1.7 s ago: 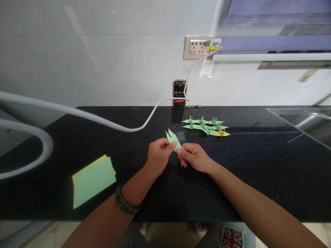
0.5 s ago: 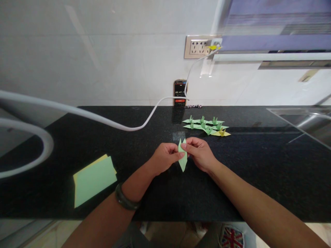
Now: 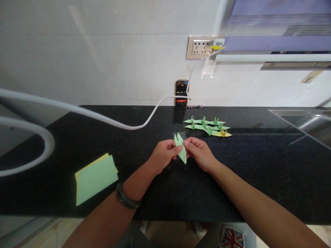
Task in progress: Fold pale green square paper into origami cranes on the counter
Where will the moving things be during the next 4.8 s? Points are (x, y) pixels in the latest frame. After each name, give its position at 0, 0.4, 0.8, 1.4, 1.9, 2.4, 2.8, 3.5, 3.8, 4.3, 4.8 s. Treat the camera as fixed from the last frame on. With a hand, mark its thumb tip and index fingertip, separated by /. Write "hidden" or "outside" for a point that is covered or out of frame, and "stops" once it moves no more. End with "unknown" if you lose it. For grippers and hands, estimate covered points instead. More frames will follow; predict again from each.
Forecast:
pale green partly folded origami paper: (181, 148) (179, 146) (181, 149) (180, 148) (179, 147) (179, 146) (179, 148) (174, 145) stops
left hand: (183, 147)/(181, 152) (182, 146)/(180, 149) (183, 147)/(181, 151) (182, 145)/(184, 150) (180, 144)/(181, 148) (182, 145)/(183, 147) (183, 146)/(181, 149) (177, 142)/(177, 146) (178, 144)/(176, 148) (178, 145)/(178, 148) (179, 145)/(179, 148)
right hand: (185, 142)/(186, 147) (182, 146)/(184, 151) (185, 145)/(183, 147) (184, 147)/(184, 146) (183, 147)/(183, 148) (183, 147)/(184, 145) (183, 147)/(183, 147) (181, 155)/(179, 148) stops

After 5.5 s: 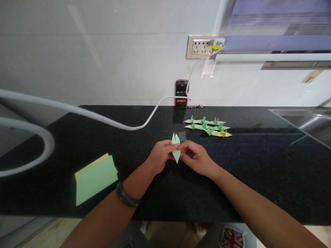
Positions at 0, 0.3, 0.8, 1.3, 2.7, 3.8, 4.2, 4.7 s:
pale green partly folded origami paper: (176, 148) (176, 148) (176, 148) (178, 151) (180, 151) (177, 153) (181, 151) (185, 147)
left hand: (179, 145)/(180, 148) (179, 144)/(181, 148) (178, 142)/(180, 147) (179, 144)/(181, 149) (181, 143)/(183, 151) (179, 143)/(180, 149) (182, 146)/(183, 150) (185, 150)/(187, 149)
right hand: (181, 155)/(178, 151) (182, 154)/(177, 151) (182, 154)/(178, 152) (182, 152)/(178, 152) (183, 147)/(183, 149) (179, 152)/(183, 159) (184, 142)/(182, 156) (185, 143)/(183, 150)

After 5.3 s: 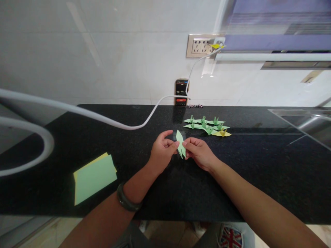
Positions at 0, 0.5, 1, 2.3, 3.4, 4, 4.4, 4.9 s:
left hand: (179, 142)/(175, 134) (181, 145)/(179, 144) (180, 147)/(179, 144) (182, 145)/(180, 148) (181, 145)/(181, 146) (180, 143)/(179, 145) (178, 142)/(181, 141) (179, 142)/(184, 140)

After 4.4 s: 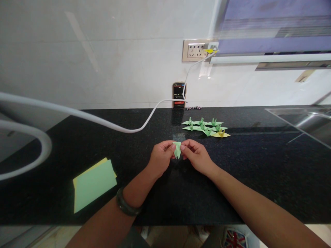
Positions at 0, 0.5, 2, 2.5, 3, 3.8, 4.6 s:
pale green partly folded origami paper: (177, 149) (177, 152) (178, 147) (178, 148) (179, 149) (181, 154) (184, 157)
left hand: (176, 145)/(180, 144) (177, 145)/(183, 143) (177, 147)/(179, 147) (177, 147)/(180, 147) (177, 147)/(180, 148) (179, 148)/(180, 152) (182, 151)/(180, 158)
right hand: (181, 148)/(180, 150) (182, 147)/(181, 151) (182, 149)/(179, 140) (182, 149)/(179, 144) (182, 149)/(183, 151) (183, 149)/(182, 152) (184, 148)/(184, 155)

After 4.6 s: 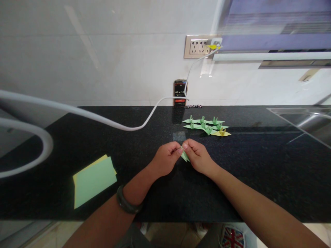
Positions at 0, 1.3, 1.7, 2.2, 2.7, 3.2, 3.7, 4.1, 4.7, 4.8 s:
pale green partly folded origami paper: (184, 155) (179, 150) (178, 152) (179, 144) (182, 143) (180, 145) (178, 149) stops
left hand: (183, 150)/(180, 157) (177, 142)/(181, 151) (177, 142)/(181, 151) (176, 141)/(178, 145) (178, 144)/(179, 143) (176, 146)/(177, 143) (176, 146)/(177, 144) (178, 146)/(178, 145) stops
right hand: (184, 146)/(185, 153) (183, 145)/(182, 150) (180, 150)/(178, 143) (182, 146)/(181, 147) (183, 146)/(182, 148) (182, 147)/(180, 148) (181, 149)/(178, 146) (181, 149)/(178, 146) (180, 149)/(179, 150) (180, 149)/(180, 150)

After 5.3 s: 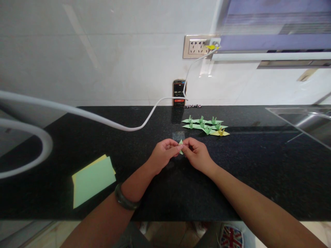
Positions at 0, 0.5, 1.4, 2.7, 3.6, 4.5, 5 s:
left hand: (181, 148)/(180, 147) (177, 144)/(176, 146) (180, 148)/(179, 145) (178, 146)/(175, 139) (179, 147)/(176, 141) (180, 146)/(179, 145) (181, 149)/(179, 149)

